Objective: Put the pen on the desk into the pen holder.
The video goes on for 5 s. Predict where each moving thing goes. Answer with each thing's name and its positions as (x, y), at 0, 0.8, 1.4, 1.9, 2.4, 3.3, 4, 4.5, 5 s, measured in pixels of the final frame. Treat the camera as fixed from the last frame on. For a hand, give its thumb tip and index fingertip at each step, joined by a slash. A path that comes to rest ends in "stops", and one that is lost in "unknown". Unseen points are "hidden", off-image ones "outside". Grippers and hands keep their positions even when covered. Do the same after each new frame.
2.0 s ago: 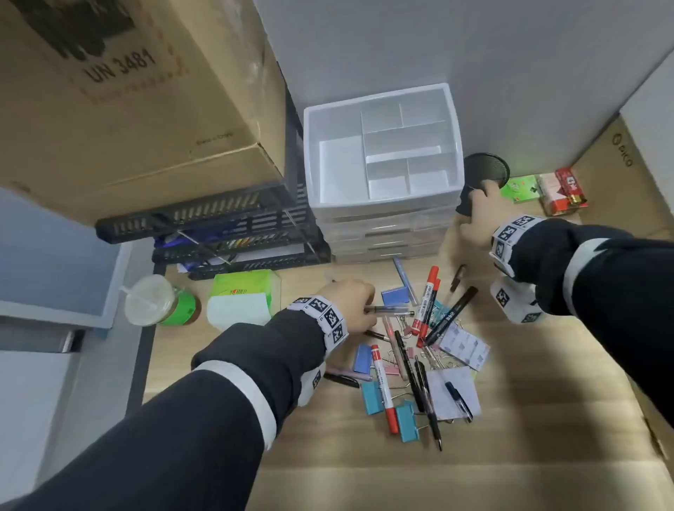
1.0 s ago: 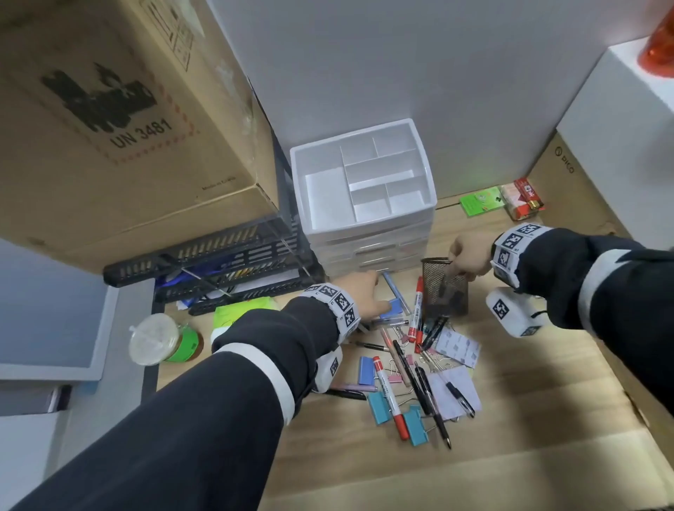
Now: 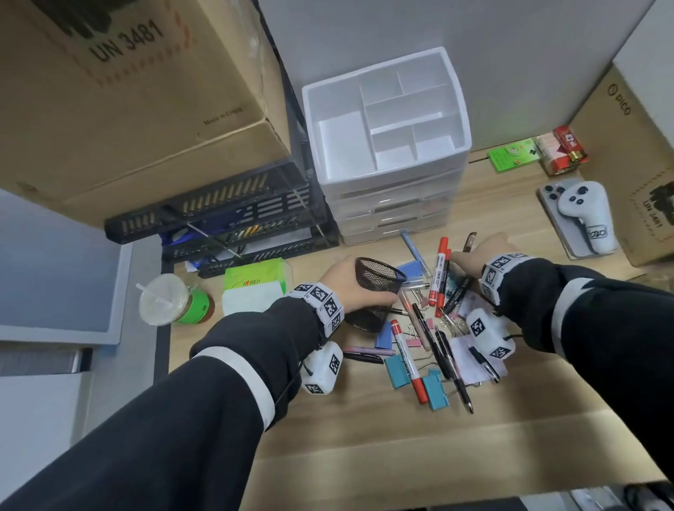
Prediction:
black mesh pen holder: (374, 293) (364, 296) (372, 297) (382, 304) (384, 292) (366, 302) (363, 310) (358, 316) (357, 313)
bunch of red and black markers: (441, 277) (445, 281) (453, 276) (429, 256) (407, 257) (387, 290) (383, 298) (380, 306) (379, 301)
left hand: (398, 298)/(376, 271) (386, 302)/(363, 278) (393, 304)/(368, 278) (404, 325)/(380, 287) (402, 312)/(384, 277) (380, 330)/(361, 287) (377, 338)/(361, 292) (371, 343)/(356, 297) (370, 338)/(358, 294)
right hand: (449, 254)/(495, 247) (445, 261)/(466, 243) (447, 256)/(458, 252) (431, 233)/(436, 235) (388, 258)/(401, 259) (458, 275)/(458, 276) (435, 323)/(446, 324) (426, 333)/(428, 326) (426, 338)/(431, 330)

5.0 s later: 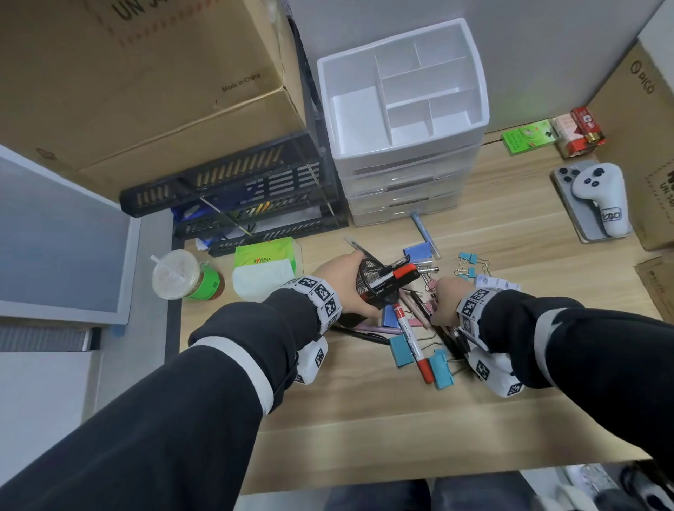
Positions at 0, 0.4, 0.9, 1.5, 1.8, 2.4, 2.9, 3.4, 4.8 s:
black mesh pen holder: (368, 290) (362, 286) (356, 292) (347, 282) (345, 287) (370, 285) (374, 280) (353, 290) (335, 295)
bunch of red and black markers: (390, 278) (384, 273) (377, 279) (367, 269) (367, 274) (399, 271) (397, 281) (378, 290) (359, 294)
bunch of black and pink pens: (438, 329) (431, 322) (429, 322) (444, 285) (418, 240) (397, 236) (400, 252) (375, 266) (341, 269)
light blue pen: (425, 235) (425, 235) (425, 235) (425, 235) (425, 235) (425, 235) (425, 235) (425, 235) (384, 255)
left hand: (380, 315)/(369, 272) (376, 309)/(362, 267) (370, 315)/(352, 277) (359, 307)/(338, 267) (356, 315)/(340, 269) (382, 310)/(371, 265) (375, 309)/(370, 264) (362, 323)/(350, 275) (344, 324)/(333, 278)
right hand: (435, 316)/(441, 308) (410, 308)/(423, 299) (418, 309)/(427, 304) (424, 281)/(439, 275) (407, 243)/(418, 245) (383, 240)/(391, 239) (384, 262)/(385, 254) (445, 240)/(439, 239) (404, 290)/(399, 266)

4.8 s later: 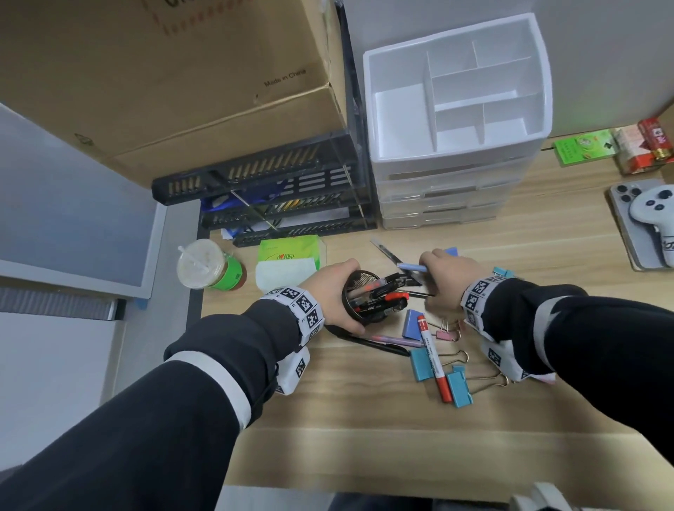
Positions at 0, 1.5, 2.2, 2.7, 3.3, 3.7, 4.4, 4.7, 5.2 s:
black mesh pen holder: (358, 301) (358, 309) (366, 295) (326, 317) (317, 333) (314, 342) (329, 337) (356, 325) (388, 311)
bunch of red and black markers: (383, 303) (385, 308) (368, 311) (356, 313) (346, 324) (344, 334) (358, 327) (386, 317) (392, 312)
bunch of black and pink pens: (377, 290) hidden hidden (346, 307) (336, 319) (333, 329) (346, 321) (374, 310) (380, 305)
light blue pen: (417, 269) (385, 308) (363, 286) (323, 303) (310, 323) (305, 340) (332, 344) (375, 332) (388, 325)
bunch of grey and black gel pens: (388, 254) (388, 254) (389, 259) (390, 263) (372, 279) (370, 339) (395, 290) (441, 248) (398, 262)
left hand: (366, 333)/(357, 283) (361, 341)/(356, 287) (372, 325)/(360, 277) (339, 346)/(325, 300) (331, 359)/(318, 304) (326, 370)/(316, 315) (344, 366)/(329, 306) (372, 358)/(354, 302) (402, 343)/(390, 282)
right hand: (430, 302)/(427, 276) (401, 303)/(406, 291) (375, 268)/(381, 241) (404, 264)/(406, 263) (383, 285)/(386, 278) (376, 348)/(377, 328) (397, 296)/(406, 297) (429, 256)/(444, 264) (390, 289)/(393, 281)

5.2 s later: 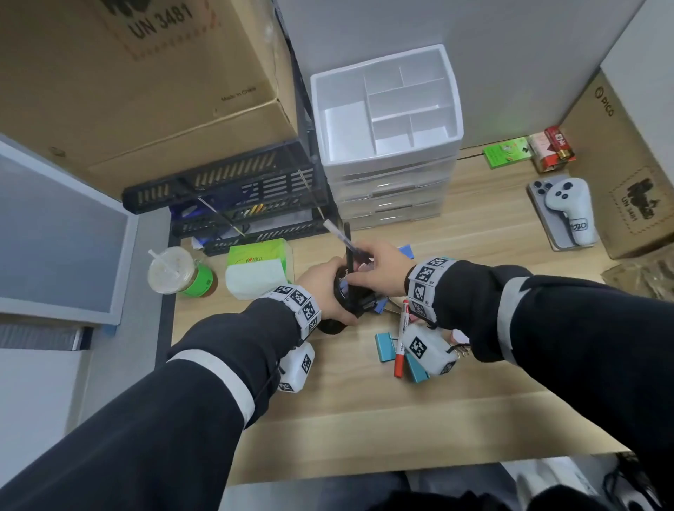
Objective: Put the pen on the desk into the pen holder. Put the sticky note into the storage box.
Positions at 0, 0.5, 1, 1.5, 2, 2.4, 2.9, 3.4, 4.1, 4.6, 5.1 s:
black mesh pen holder: (348, 298) (345, 293) (336, 297) (335, 301) (334, 308) (331, 307) (332, 300) (346, 290) (387, 269) (445, 246) (473, 184)
bunch of red and black markers: (351, 300) (356, 295) (361, 289) (362, 294) (358, 302) (355, 299) (357, 284) (371, 276) (413, 242) (474, 215) (497, 167)
bunch of black and pink pens: (340, 294) (346, 288) (351, 282) (352, 284) (349, 293) (346, 289) hidden hidden (403, 230) (467, 203) (494, 156)
bunch of grey and black gel pens: (351, 251) (357, 244) (359, 270) (357, 276) (352, 287) (350, 283) hidden hidden hidden hidden hidden
white marker with red cap: (401, 338) (401, 338) (401, 338) (401, 338) (400, 346) (386, 327) (353, 265) (359, 274) (393, 245) (453, 222) (477, 171)
left hand: (360, 324)/(349, 274) (358, 317)/(340, 274) (347, 322)/(330, 279) (347, 326)/(331, 282) (345, 334)/(330, 288) (344, 332)/(327, 289) (347, 320)/(329, 279) (361, 312)/(341, 275) (404, 288)/(393, 247) (397, 272)/(381, 243) (370, 264)/(355, 258)
right hand: (346, 275)/(349, 269) (349, 267)/(346, 263) (376, 259)/(370, 266) (405, 244)/(390, 250) (398, 307)/(412, 310) (392, 286)/(401, 297) (370, 234)/(372, 237) (359, 252)/(363, 242) (392, 281)/(389, 261) (446, 253)/(445, 229) (458, 198)/(485, 176)

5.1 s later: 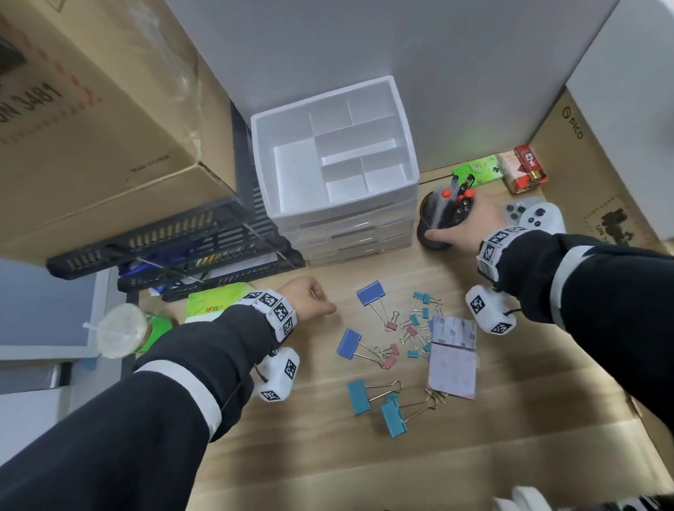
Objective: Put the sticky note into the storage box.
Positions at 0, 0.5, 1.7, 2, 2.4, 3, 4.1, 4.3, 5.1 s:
black mesh pen holder: (438, 221) (435, 199) (433, 207) stops
bunch of red and black markers: (461, 204) (446, 192) stops
bunch of black and pink pens: (457, 193) (444, 173) stops
white marker with red cap: (441, 208) (425, 184) (423, 186) (423, 186) (423, 186) hidden hidden hidden hidden
patterned white sticky note pad: (454, 333) (454, 333) (453, 342) (450, 369) (445, 370) (383, 311) (364, 307) (358, 305) (318, 215)
pale pink sticky note pad: (453, 371) (453, 371) (453, 371) (453, 371) (441, 391) (358, 332) (349, 308) (348, 312) (305, 212)
left hand: (336, 310)/(321, 301) (338, 304)/(325, 298) (332, 353)/(321, 344) (336, 351)/(327, 341) (339, 363)/(329, 351) (355, 336)/(352, 326) (339, 308)/(339, 308) (336, 304)/(337, 308) (294, 226)/(294, 243)
right hand: (424, 235)/(453, 206) (412, 210)/(450, 179) (455, 343)/(458, 335) (458, 376)/(450, 353) (446, 377)/(447, 364) (374, 318)/(367, 302) (371, 304)/(377, 306) (373, 311)/(375, 308) (316, 201)/(316, 192)

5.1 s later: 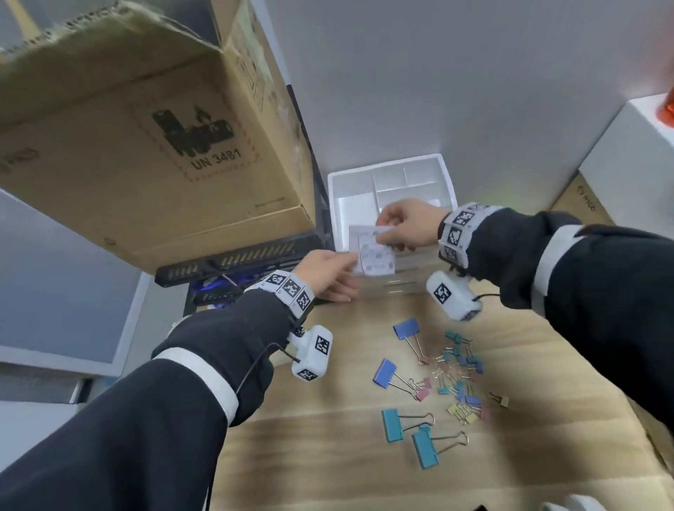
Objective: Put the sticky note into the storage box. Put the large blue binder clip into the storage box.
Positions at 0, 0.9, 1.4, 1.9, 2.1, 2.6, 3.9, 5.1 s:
patterned white sticky note pad: (375, 253) (351, 215) (350, 212) (357, 208) stops
pale pink sticky note pad: (365, 249) (349, 219) (348, 217) (358, 214) stops
large blue binder clip: (406, 329) (406, 329) (406, 329) (406, 329) (406, 329) (406, 329) (416, 335) (424, 431)
large blue binder clip: (384, 373) (384, 373) (384, 373) (384, 373) (386, 373) (381, 379) (411, 345) (424, 439)
large teal binder clip: (392, 425) (392, 425) (392, 425) (392, 425) (392, 425) (392, 425) (394, 424) (378, 430)
left hand: (359, 258)/(355, 273) (349, 244)/(351, 281) (351, 248)/(352, 285) (376, 362)/(372, 350) (378, 385)/(388, 362) (382, 395)/(385, 370) (400, 448)/(386, 401) (388, 445)/(376, 411)
right hand: (380, 240)/(380, 233) (371, 224)/(358, 222) (361, 220)/(355, 213) (402, 312)/(396, 308) (433, 347)/(430, 345) (429, 357)/(428, 357) (408, 354)/(413, 333) (431, 464)/(427, 434)

